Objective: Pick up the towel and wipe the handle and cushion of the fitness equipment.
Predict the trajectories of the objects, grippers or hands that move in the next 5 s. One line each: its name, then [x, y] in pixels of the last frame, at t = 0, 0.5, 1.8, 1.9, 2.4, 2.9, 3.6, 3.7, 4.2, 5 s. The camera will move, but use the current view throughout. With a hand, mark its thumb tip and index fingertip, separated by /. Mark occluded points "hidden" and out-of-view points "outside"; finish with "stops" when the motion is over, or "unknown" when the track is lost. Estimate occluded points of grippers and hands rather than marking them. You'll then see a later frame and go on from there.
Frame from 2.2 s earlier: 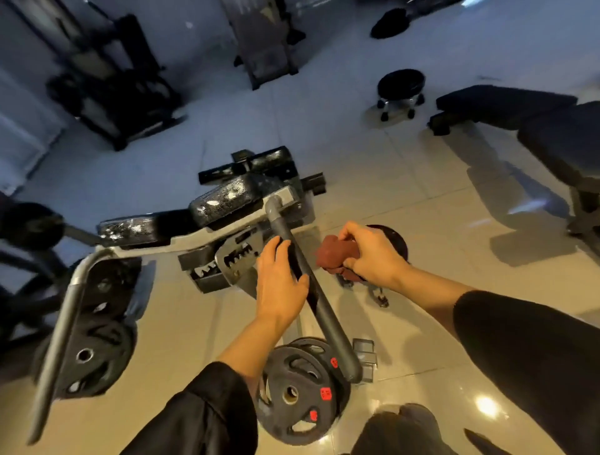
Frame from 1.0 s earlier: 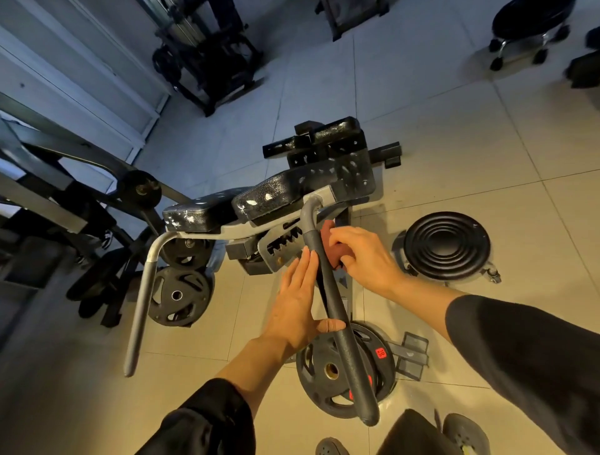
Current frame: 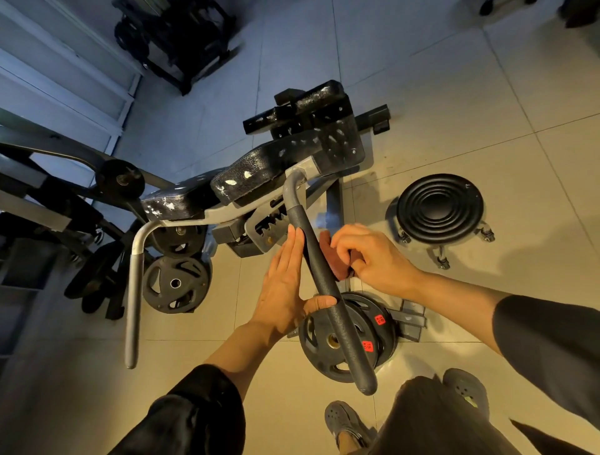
reddish-brown towel: [333, 255] [334, 244] [391, 394] [387, 413] [364, 428] [384, 406] [208, 257] [209, 238] [241, 215] [213, 194]
left hand: [342, 297]/[300, 229] [343, 297]/[302, 236] [346, 379]/[335, 315] [347, 385]/[343, 321] [332, 404]/[342, 351] [328, 404]/[331, 347] [185, 251]/[167, 218] [188, 230]/[169, 199] [222, 203]/[218, 188] [222, 228]/[212, 190]
right hand: [361, 259]/[347, 258] [363, 251]/[349, 251] [418, 401]/[391, 408] [414, 408]/[389, 419] [383, 436]/[353, 407] [410, 422]/[383, 393] [206, 252]/[195, 217] [211, 240]/[201, 199] [248, 197]/[227, 176] [214, 221]/[207, 178]

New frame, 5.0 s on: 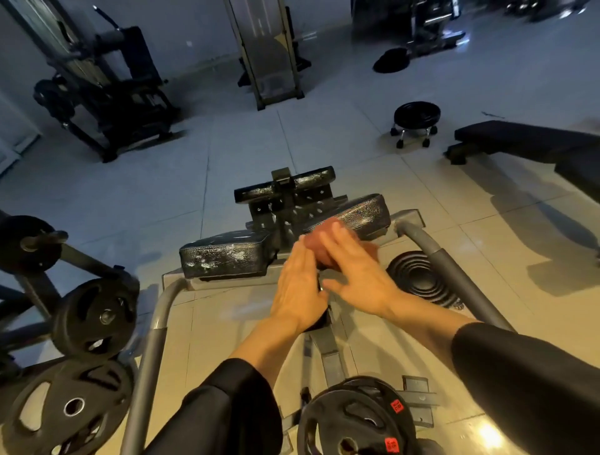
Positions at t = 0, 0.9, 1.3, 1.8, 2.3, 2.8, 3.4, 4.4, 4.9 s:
reddish-brown towel: [328, 244] [355, 238] [344, 236] [358, 234] [355, 234] [356, 238] [344, 251] [354, 245] [352, 223]
left hand: [321, 288]/[313, 241] [327, 281]/[312, 230] [331, 297]/[324, 242] [328, 289]/[321, 234] [301, 303]/[290, 253] [308, 306]/[301, 258] [313, 306]/[302, 259] [310, 305]/[302, 258] [326, 271]/[315, 226]
right hand: [322, 277]/[324, 226] [377, 254]/[356, 210] [333, 260]/[317, 227] [347, 258]/[328, 216] [349, 261]/[327, 219] [363, 257]/[339, 220] [357, 269]/[330, 229] [358, 246]/[343, 217] [353, 250]/[339, 223]

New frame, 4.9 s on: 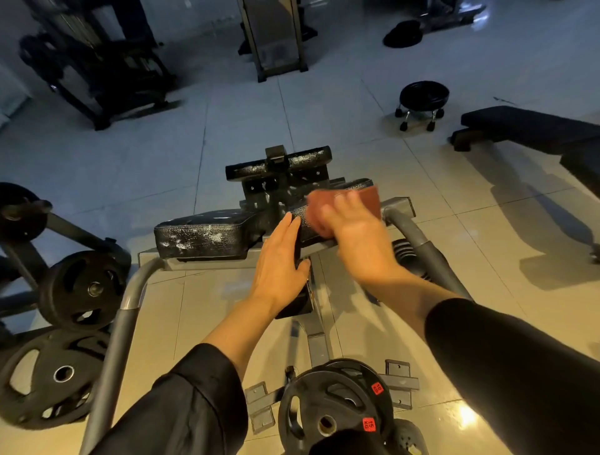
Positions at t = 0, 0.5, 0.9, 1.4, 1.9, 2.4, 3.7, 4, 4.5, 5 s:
reddish-brown towel: [337, 209] [311, 226] [200, 253] [167, 277] [165, 262] [162, 267] [217, 263] [179, 266] [208, 266] [180, 267]
left hand: [308, 259]/[299, 211] [290, 271]/[282, 223] [170, 296]/[149, 251] [151, 300]/[130, 259] [153, 301]/[127, 259] [161, 308]/[129, 269] [150, 322]/[139, 268] [154, 320]/[138, 268] stops
right hand: [338, 238]/[324, 209] [312, 259]/[299, 233] [207, 249]/[191, 227] [193, 278]/[146, 260] [176, 241]/[174, 209] [165, 290]/[134, 254] [251, 263]/[212, 249] [201, 276]/[157, 253] [236, 265]/[193, 253] [211, 268]/[173, 258]

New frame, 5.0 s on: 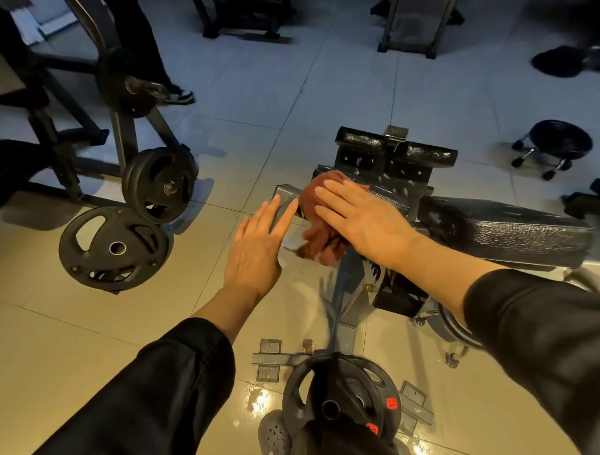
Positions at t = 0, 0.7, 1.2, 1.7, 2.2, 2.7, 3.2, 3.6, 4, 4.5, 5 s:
reddish-brown towel: [324, 216] [314, 201] [359, 216] [362, 217] [369, 222] [341, 209] [332, 205] [372, 225] [381, 249] [322, 184] [364, 192]
left hand: [273, 253]/[289, 199] [274, 249]/[287, 197] [276, 256]/[290, 201] [267, 254]/[299, 208] [266, 258]/[296, 210] [263, 257]/[294, 207] [259, 254]/[290, 205] [267, 254]/[292, 206] [375, 262]/[362, 210] [328, 186]/[329, 163] [365, 216]/[373, 199]
right hand: [353, 231]/[324, 204] [316, 224]/[310, 177] [385, 241]/[353, 208] [371, 243]/[345, 203] [395, 252]/[366, 216] [347, 235]/[325, 195] [349, 227]/[318, 192] [406, 262]/[374, 223] [386, 253]/[379, 240] [404, 243]/[396, 194] [416, 236]/[392, 196]

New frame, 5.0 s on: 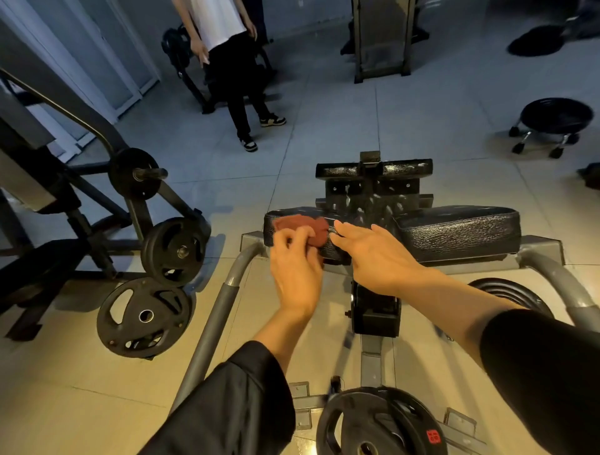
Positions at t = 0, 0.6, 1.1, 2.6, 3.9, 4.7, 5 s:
reddish-brown towel: [302, 231] [371, 250] [375, 260] outside [597, 184] [572, 220] [524, 229]
left hand: [309, 251]/[311, 235] [366, 264]/[376, 251] [368, 264]/[373, 253] outside [564, 209]/[548, 193] [560, 236]/[540, 237] [548, 223]/[522, 249]
right hand: [356, 260]/[327, 228] [414, 258]/[395, 222] [423, 260]/[404, 217] outside [589, 168]/[570, 165] [575, 220]/[550, 216] [519, 220]/[507, 220]

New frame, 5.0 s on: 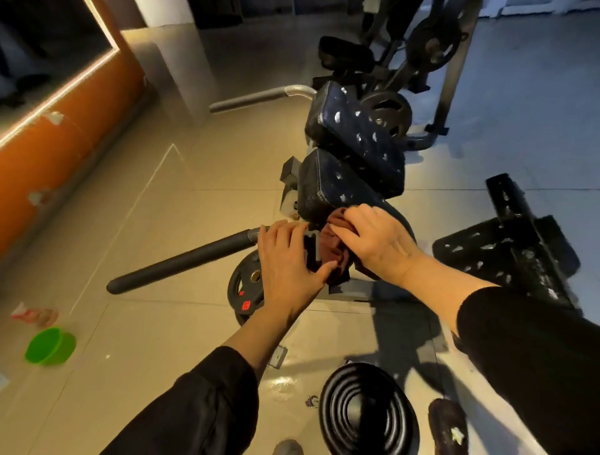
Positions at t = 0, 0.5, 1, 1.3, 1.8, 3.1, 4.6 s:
reddish-brown towel: [335, 244] [335, 234] [350, 236] [338, 236] [345, 236] [340, 237] [334, 240]
left hand: [338, 257]/[307, 228] [352, 264]/[312, 228] [338, 238]/[307, 221] [341, 251]/[303, 225] [342, 251]/[313, 213] [356, 265]/[322, 242] [345, 275]/[326, 261]
right hand: [343, 238]/[339, 225] [358, 244]/[346, 234] [364, 252]/[344, 241] [345, 245]/[328, 228] [348, 239]/[335, 229] [347, 246]/[333, 233] [338, 254]/[327, 243]

